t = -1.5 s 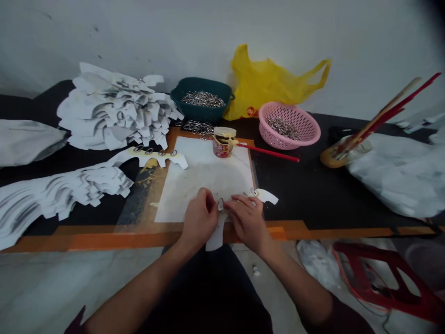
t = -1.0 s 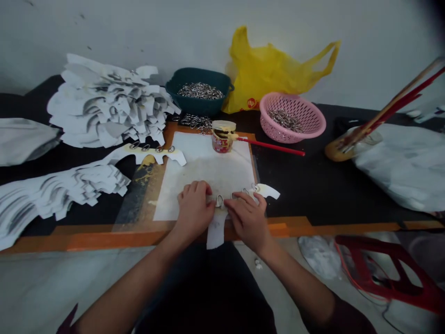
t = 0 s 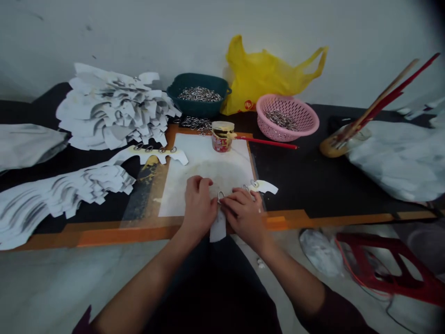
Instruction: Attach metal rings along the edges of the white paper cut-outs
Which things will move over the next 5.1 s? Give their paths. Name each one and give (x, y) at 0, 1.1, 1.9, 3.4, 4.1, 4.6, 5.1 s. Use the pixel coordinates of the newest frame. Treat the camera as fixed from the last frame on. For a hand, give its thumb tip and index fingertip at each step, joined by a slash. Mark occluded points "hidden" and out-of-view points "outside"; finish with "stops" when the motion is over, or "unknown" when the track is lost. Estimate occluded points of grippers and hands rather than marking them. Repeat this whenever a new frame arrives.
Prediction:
left hand: (213, 197)/(214, 183) (219, 199)/(223, 201) (218, 200)/(222, 202) (217, 213)/(222, 208) (222, 203)/(221, 204) stops
right hand: (224, 206)/(220, 203) (226, 203)/(224, 202) (226, 204)/(225, 202) (231, 199)/(227, 205) (236, 207)/(226, 208) stops

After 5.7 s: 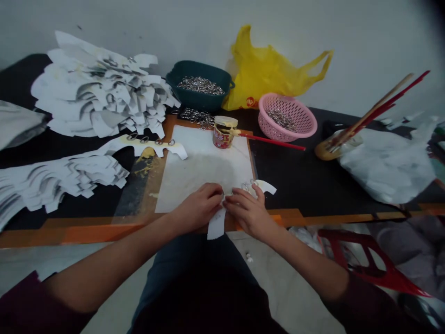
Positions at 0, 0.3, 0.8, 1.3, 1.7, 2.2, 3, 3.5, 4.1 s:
white paper cut-out with metal rings: (226, 199) (226, 198) (226, 198) (227, 198) (225, 202) (227, 209) (227, 206) (226, 201) (217, 197)
left hand: (221, 205)/(222, 207) (221, 206)/(221, 207) (218, 211)/(218, 210) (214, 213)/(218, 208) (216, 207)/(214, 199) (218, 207)/(213, 199) (218, 203)/(215, 196) (218, 205)/(214, 189) (185, 212)/(179, 199)
right hand: (235, 210)/(223, 206) (233, 211)/(224, 207) (231, 213)/(223, 208) (231, 200)/(226, 192) (220, 200)/(222, 195) (229, 202)/(225, 198) (223, 206)/(218, 196) (222, 201)/(215, 191) (222, 190)/(220, 189)

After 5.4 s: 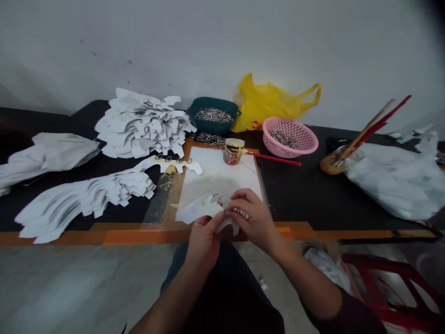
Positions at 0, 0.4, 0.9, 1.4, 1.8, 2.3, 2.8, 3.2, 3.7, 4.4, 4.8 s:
white paper cut-out with metal rings: (218, 210) (218, 212) (229, 216) (227, 227) (228, 227) (227, 224) (225, 219) (225, 219) (225, 223) (221, 227) (232, 209)
left hand: (224, 212)/(220, 202) (228, 215)/(224, 205) (235, 213)/(235, 205) (232, 215)/(225, 214) (232, 220)/(224, 218) (226, 218)/(219, 216) (227, 218)/(221, 217) (226, 219)/(220, 218) (225, 219)/(219, 222) (225, 222)/(220, 218) (229, 205)/(226, 201)
right hand: (229, 210)/(226, 211) (234, 212)/(229, 216) (244, 214)/(240, 218) (241, 222)/(234, 218) (237, 225)/(232, 223) (238, 218)/(234, 207) (230, 218)/(227, 207) (230, 222)/(230, 217) (232, 219)/(229, 220) (232, 220)/(227, 220) (246, 210)/(245, 215)

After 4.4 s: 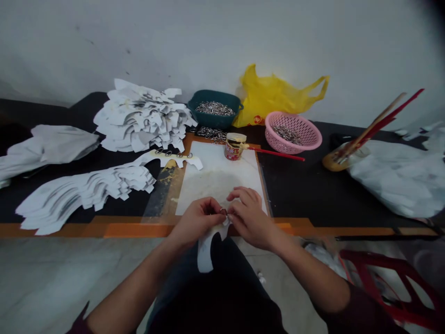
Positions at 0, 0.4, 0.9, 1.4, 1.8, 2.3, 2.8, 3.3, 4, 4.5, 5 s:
white paper cut-out with metal rings: (222, 222) (234, 204) (234, 204) (235, 212) (234, 210) (236, 214) (234, 213) (235, 215) (240, 216) (234, 208) (232, 210)
left hand: (227, 217)/(221, 213) (230, 200)/(228, 196) (236, 210)/(236, 212) (235, 211)/(235, 215) (232, 211)/(231, 214) (233, 211)/(230, 217) (231, 214)/(235, 217) (229, 214)/(234, 217) (231, 209)/(243, 190) (227, 203)/(231, 193) (225, 199)/(224, 185)
right hand: (233, 215)/(228, 215) (248, 205)/(246, 210) (243, 209)/(242, 212) (242, 210)/(243, 215) (241, 213)/(242, 218) (243, 213)/(244, 218) (241, 218)/(241, 223) (246, 223)/(245, 227) (252, 217)/(252, 222) (241, 203)/(237, 201) (241, 207)/(233, 205)

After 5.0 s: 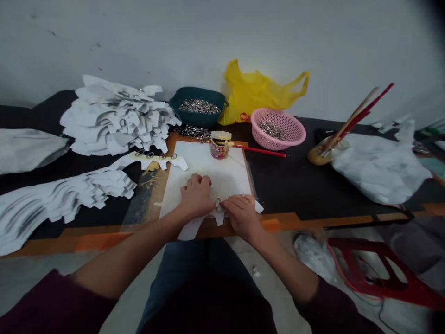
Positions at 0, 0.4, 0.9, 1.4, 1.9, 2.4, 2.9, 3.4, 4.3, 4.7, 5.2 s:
left hand: (211, 200)/(209, 185) (210, 199)/(211, 183) (212, 204)/(221, 197) (213, 211)/(222, 209) (211, 209)/(220, 210) (213, 215)/(218, 212) (212, 214)/(217, 213) (220, 208)/(218, 210) (217, 211)/(219, 210) (217, 209)/(219, 210) (217, 207)/(219, 209)
right hand: (227, 207)/(219, 206) (220, 212)/(216, 208) (220, 211)/(217, 208) (224, 208)/(220, 209) (227, 206)/(222, 210) (227, 207)/(223, 211) (225, 209)/(223, 212) (231, 210)/(222, 213) (230, 216)/(222, 215) (228, 221)/(220, 213) (227, 215)/(226, 213)

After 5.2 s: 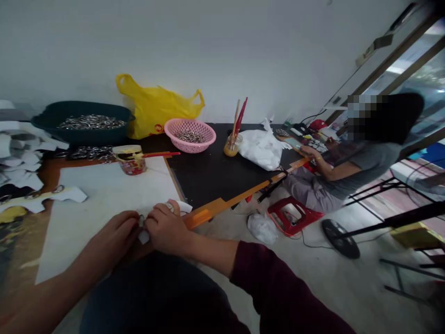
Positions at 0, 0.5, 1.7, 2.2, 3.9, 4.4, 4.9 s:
white paper cut-out with metal rings: (143, 229) (142, 230) (128, 226) (114, 238) (99, 231) (93, 233) (93, 241)
left hand: (137, 226)/(140, 228) (138, 234)/(145, 237) (116, 250)/(113, 241) (121, 229)/(128, 228) unknown
right hand: (149, 228)/(149, 228) (152, 235)/(150, 231) (146, 220)/(144, 216) (125, 235)/(130, 227) (119, 234)/(117, 230) (108, 235)/(118, 240) (114, 236)/(103, 238)

